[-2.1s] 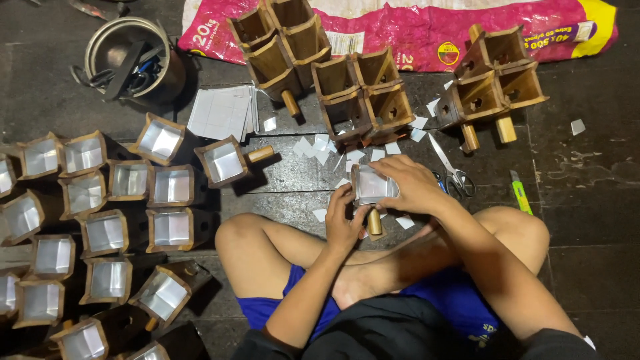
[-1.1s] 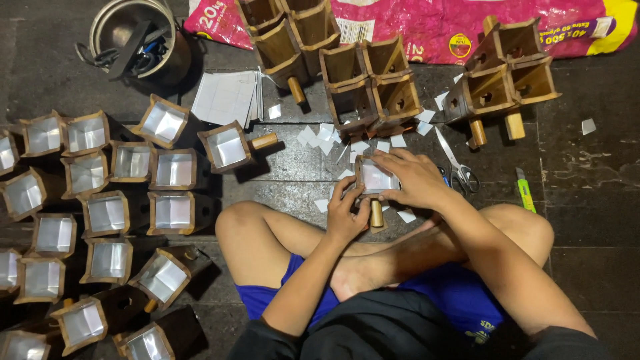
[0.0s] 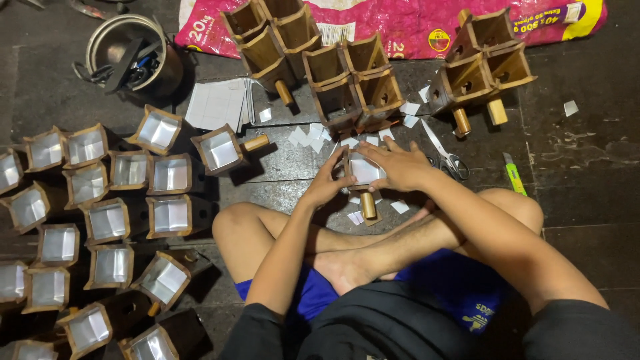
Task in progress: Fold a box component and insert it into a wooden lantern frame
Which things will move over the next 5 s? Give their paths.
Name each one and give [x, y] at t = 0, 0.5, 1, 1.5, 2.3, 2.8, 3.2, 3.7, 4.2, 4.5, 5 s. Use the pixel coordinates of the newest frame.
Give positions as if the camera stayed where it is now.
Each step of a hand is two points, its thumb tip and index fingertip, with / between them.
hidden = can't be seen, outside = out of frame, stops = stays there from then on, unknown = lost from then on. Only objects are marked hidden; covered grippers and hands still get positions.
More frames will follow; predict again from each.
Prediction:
left hand: [356, 178]/[346, 147] [358, 182]/[348, 155] [353, 161]/[349, 155] [353, 164]/[345, 153] [356, 165]/[347, 156] [353, 169]/[352, 157] [351, 169]/[348, 157] [353, 169]/[348, 155] [354, 171]/[348, 155] [352, 165]/[344, 153] [363, 184]/[342, 155]
right hand: [368, 192]/[359, 152] [372, 188]/[370, 145] [381, 157]/[381, 149] [377, 167]/[385, 153] [377, 168]/[383, 159] [377, 167]/[381, 157] [371, 157]/[376, 155] [366, 152]/[374, 156] [359, 156]/[372, 161] [367, 154]/[378, 151] [369, 184]/[380, 151]

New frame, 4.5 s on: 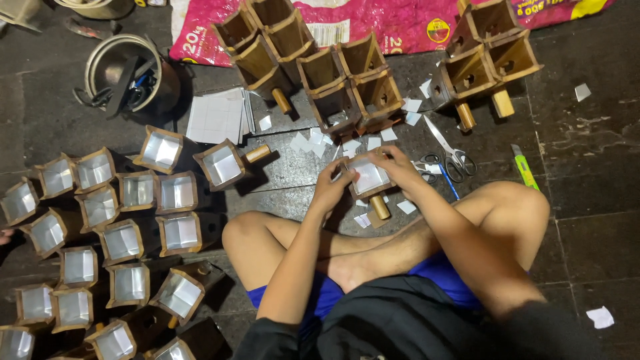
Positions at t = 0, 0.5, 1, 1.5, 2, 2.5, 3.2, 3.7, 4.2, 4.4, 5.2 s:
left hand: [354, 170]/[346, 157] [366, 188]/[344, 159] [360, 171]/[333, 158] [361, 175]/[331, 154] [357, 172]/[332, 153] [354, 171]/[347, 164] [352, 167]/[344, 166] [356, 179]/[344, 164] [356, 177]/[343, 162] [359, 179]/[345, 170] [364, 177]/[347, 168]
right hand: [369, 157]/[380, 153] [373, 187]/[383, 152] [381, 166]/[385, 149] [383, 165]/[392, 156] [383, 165]/[389, 158] [382, 165]/[386, 157] [381, 163]/[385, 156] [380, 164]/[385, 156] [380, 164]/[384, 156] [380, 163]/[384, 156] [365, 148]/[383, 161]

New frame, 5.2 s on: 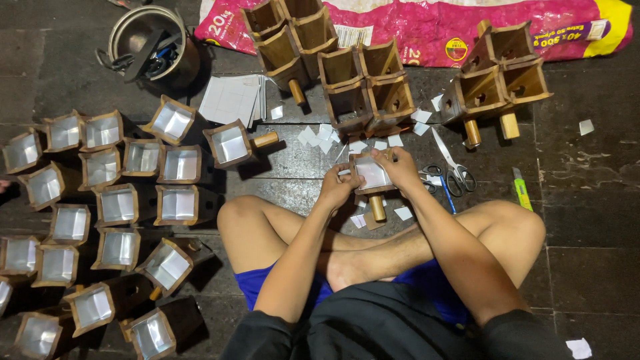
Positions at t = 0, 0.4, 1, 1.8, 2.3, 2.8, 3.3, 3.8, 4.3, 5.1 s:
left hand: [365, 178]/[350, 167] [362, 177]/[347, 167] [359, 177]/[346, 166] [352, 162]/[346, 165] [355, 166]/[343, 161] [355, 168]/[345, 164] [353, 161]/[353, 154] [353, 163]/[353, 158] [352, 168]/[353, 161] [359, 175]/[350, 161]
right hand: [371, 149]/[386, 164] [371, 152]/[384, 167] [372, 155]/[386, 166] [373, 157]/[376, 159] [380, 160]/[379, 159] [380, 160]/[377, 158] [386, 158]/[382, 160] [385, 158]/[382, 160] [385, 158]/[382, 160] [374, 163]/[387, 142]

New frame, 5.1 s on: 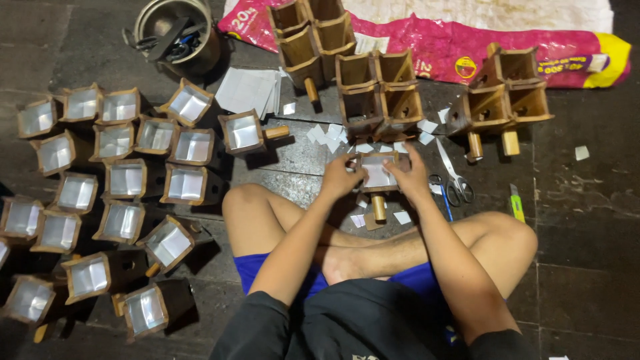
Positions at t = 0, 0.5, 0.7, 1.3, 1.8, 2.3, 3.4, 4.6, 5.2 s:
wooden lantern frame with peg handle: [378, 178] [375, 182] [375, 183] [376, 182] [378, 185] [378, 184] [366, 189] [344, 170] [289, 154]
folded silver box liner: [377, 172] [375, 177] [373, 178] [375, 178] [378, 180] [378, 179] [366, 184] [323, 149] [256, 139]
left hand: [368, 172]/[360, 158] [365, 168]/[358, 155] [366, 170]/[361, 156] [368, 171]/[360, 156] [368, 178]/[360, 159] [366, 177]/[360, 157] [369, 214]/[340, 166] [339, 193]/[310, 148] [289, 187]/[240, 143]
right hand: [384, 162]/[398, 144] [370, 161]/[374, 156] [368, 161]/[372, 157] [370, 159]/[369, 156] [360, 164]/[367, 158] [360, 166]/[369, 157] [366, 214]/[371, 191] [423, 187]/[432, 180] [367, 213]/[371, 207]

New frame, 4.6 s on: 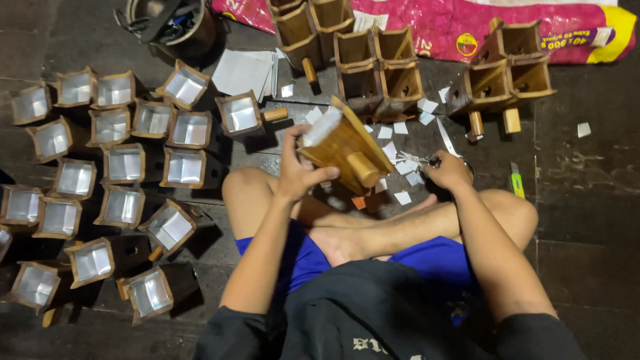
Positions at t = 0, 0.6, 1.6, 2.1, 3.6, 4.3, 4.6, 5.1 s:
wooden lantern frame with peg handle: [345, 148] [289, 131] [332, 113] [358, 120] [392, 145] [387, 147] [388, 147] [394, 147]
folded silver box liner: [323, 127] [255, 116] [299, 93] [332, 98] [384, 127] [381, 129] [384, 128] [390, 129]
blue pencil: [439, 173] [439, 173] [438, 167] hidden [586, 186] [508, 157] [496, 159] [523, 106]
left hand: [340, 171]/[310, 126] [290, 164]/[240, 121] [330, 152]/[285, 85] [355, 167]/[309, 80] [388, 196]/[355, 102] [381, 200]/[358, 102] [384, 199]/[364, 103] [387, 203]/[367, 103]
right hand: [424, 166]/[433, 160] [368, 194]/[371, 188] [449, 170]/[454, 170] [445, 162]/[447, 164] [506, 173]/[549, 161] [437, 148]/[450, 141] [415, 161]/[428, 148] [448, 123]/[464, 110]

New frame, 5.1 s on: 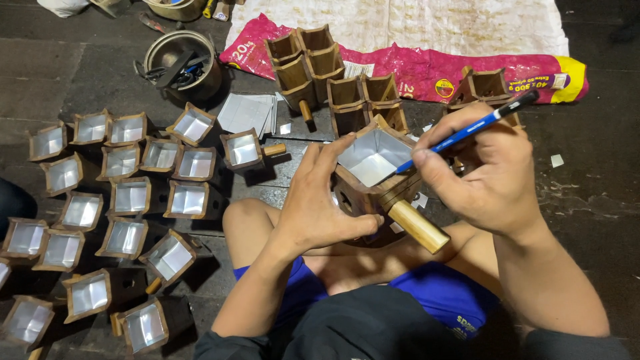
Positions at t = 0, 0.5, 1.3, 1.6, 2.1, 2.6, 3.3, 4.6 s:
wooden lantern frame with peg handle: [378, 172] [377, 174] [385, 178] [395, 192] [393, 191] [406, 209] [398, 199] [386, 184]
folded silver box liner: [374, 157] [371, 159] [380, 167] [407, 200] [410, 224] [413, 226] [411, 232] [382, 147]
blue pencil: [465, 133] [455, 137] [547, 132] [546, 153] [518, 169] [507, 154] [531, 168] hidden
left hand: [374, 221]/[354, 137] [371, 223]/[358, 138] [370, 230]/[333, 122] [380, 230]/[370, 161] [366, 234]/[385, 183] [369, 234]/[386, 178] [367, 241]/[388, 194] [364, 209]/[355, 143]
right hand: [418, 150]/[430, 140] [409, 158]/[414, 149] [523, 133]/[559, 117] [507, 158]/[544, 140] [447, 194]/[467, 172] [436, 182]/[455, 164] [453, 201]/[471, 183] [408, 178]/[416, 167]

